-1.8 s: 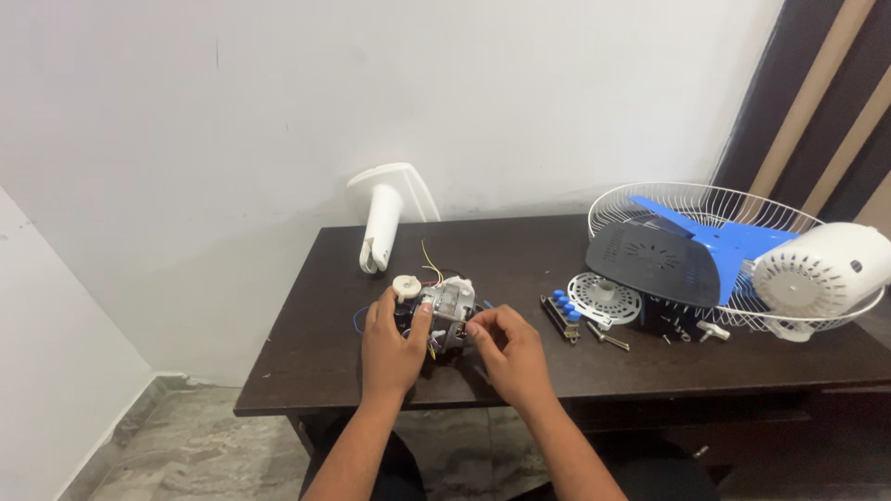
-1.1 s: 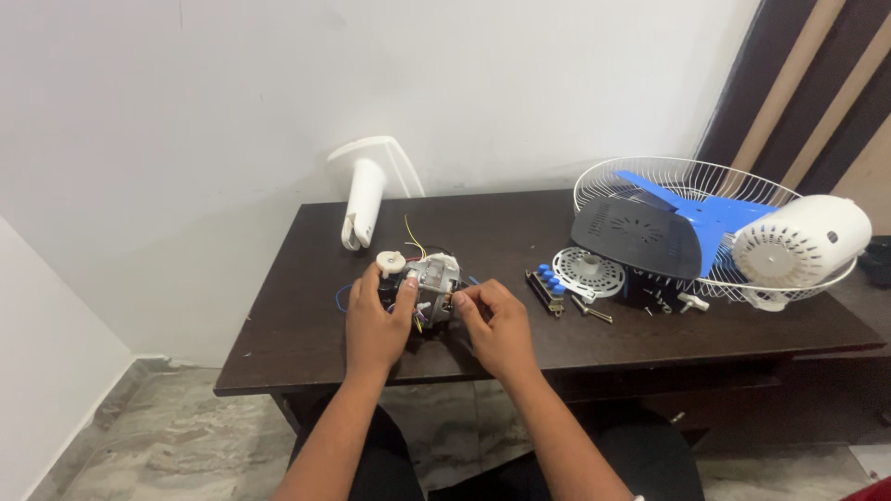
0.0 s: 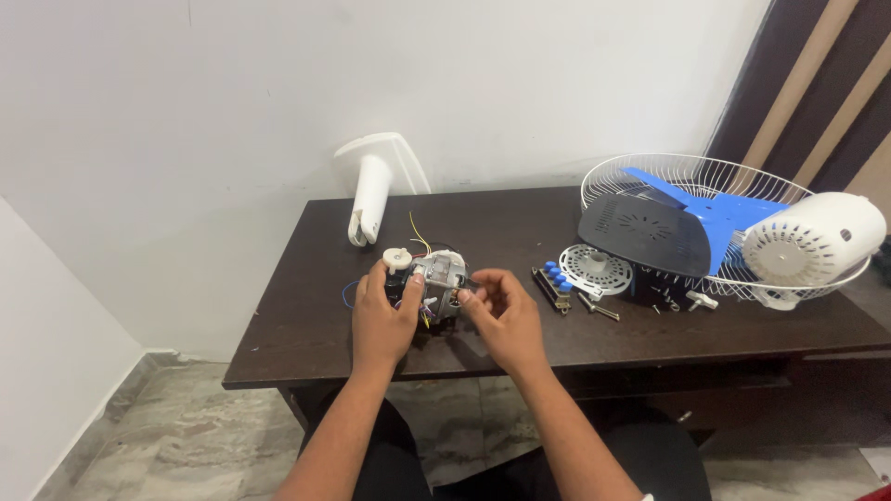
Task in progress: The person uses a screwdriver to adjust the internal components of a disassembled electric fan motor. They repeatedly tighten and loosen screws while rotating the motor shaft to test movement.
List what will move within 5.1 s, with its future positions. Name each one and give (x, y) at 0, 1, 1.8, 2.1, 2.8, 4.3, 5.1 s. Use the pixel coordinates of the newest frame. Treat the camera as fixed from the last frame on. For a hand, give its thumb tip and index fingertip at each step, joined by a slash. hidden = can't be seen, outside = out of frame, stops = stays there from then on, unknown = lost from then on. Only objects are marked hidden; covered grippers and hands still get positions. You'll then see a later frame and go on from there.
right hand: (468, 294)/(473, 289) (468, 290)/(472, 289) (469, 291)/(474, 285) (475, 289)/(477, 296) (474, 287)/(475, 295) (469, 297)/(471, 304) (469, 298)/(468, 309)

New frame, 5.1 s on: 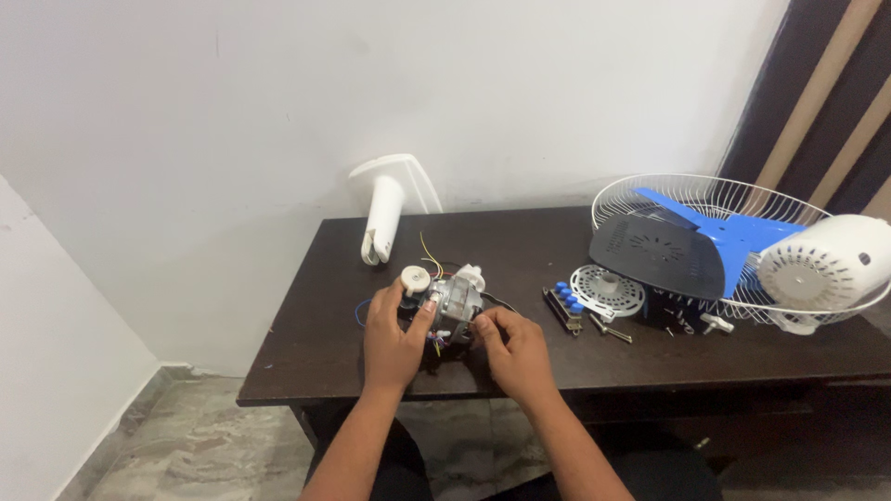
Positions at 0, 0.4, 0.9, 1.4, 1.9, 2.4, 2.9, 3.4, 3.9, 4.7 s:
left hand: (430, 304)/(410, 278) (431, 305)/(409, 279) (429, 305)/(407, 280) (432, 310)/(410, 282) (427, 309)/(401, 278) (424, 311)/(401, 279) (435, 316)/(404, 277) (431, 316)/(402, 279) (429, 321)/(402, 281) (433, 325)/(403, 284)
right hand: (478, 318)/(476, 329) (478, 318)/(480, 323) (474, 316)/(479, 324) (478, 322)/(481, 327) (479, 318)/(480, 325) (470, 331)/(479, 328) (467, 330)/(473, 332) (560, 293)/(539, 289) (475, 328)/(472, 342) (476, 325)/(475, 338)

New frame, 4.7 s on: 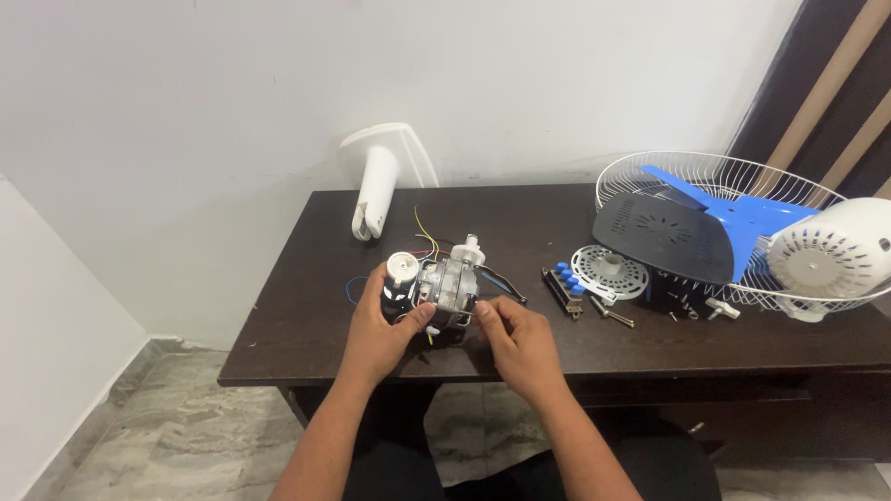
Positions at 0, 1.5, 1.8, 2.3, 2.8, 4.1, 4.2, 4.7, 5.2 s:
metal fan motor with wires: (437, 289) (435, 288) (433, 288) (437, 287) (442, 286) (436, 284) (438, 282) (447, 273) (448, 269)
left hand: (434, 308)/(402, 264) (433, 305)/(402, 259) (432, 304)/(402, 258) (434, 304)/(398, 256) (438, 305)/(408, 260) (430, 299)/(404, 258) (432, 299)/(406, 256) (441, 292)/(413, 252) (439, 290)/(413, 251)
right hand: (479, 307)/(477, 321) (479, 310)/(480, 320) (477, 311)/(482, 307) (469, 324)/(477, 325) (437, 462)/(457, 466) outside outside outside outside

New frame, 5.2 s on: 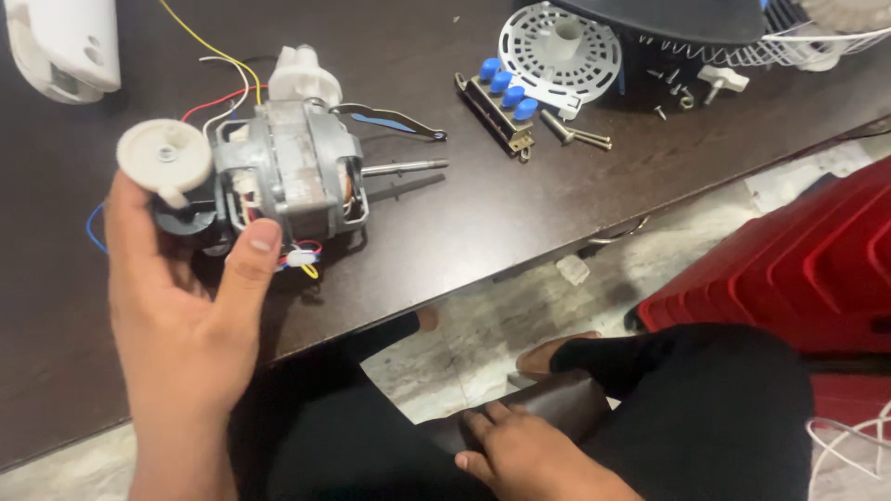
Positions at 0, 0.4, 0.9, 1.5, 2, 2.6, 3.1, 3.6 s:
metal fan motor with wires: (271, 174) (269, 174) (207, 198) (194, 198) (210, 185) (235, 181) (247, 171) (239, 174)
left hand: (269, 231)/(162, 153) (251, 237)/(146, 163) (182, 313)/(173, 316) (170, 296)/(183, 299) (189, 275)/(194, 286) (213, 253)/(215, 276) (214, 244)/(226, 205) (202, 253)/(193, 211)
right hand: (464, 462)/(473, 425) (466, 458)/(482, 436) (473, 459)/(480, 435) (474, 462)/(475, 440) (470, 463)/(480, 443) (461, 453)/(471, 437) (460, 451)/(471, 437) (545, 340)/(535, 342)

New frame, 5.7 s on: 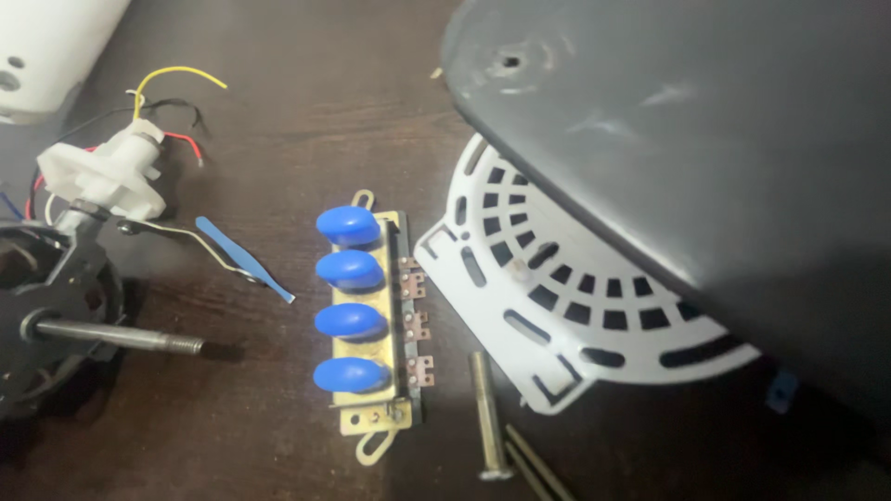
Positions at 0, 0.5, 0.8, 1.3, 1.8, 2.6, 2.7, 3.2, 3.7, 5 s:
metal fan motor with wires: (49, 306) (93, 268) (12, 308) outside outside outside outside outside outside outside
long thin metal bolt: hidden hidden hidden (333, 493) (440, 353) (546, 482) stops
left hand: (301, 235)/(296, 174) (0, 307)/(10, 203) outside outside outside outside outside outside outside outside

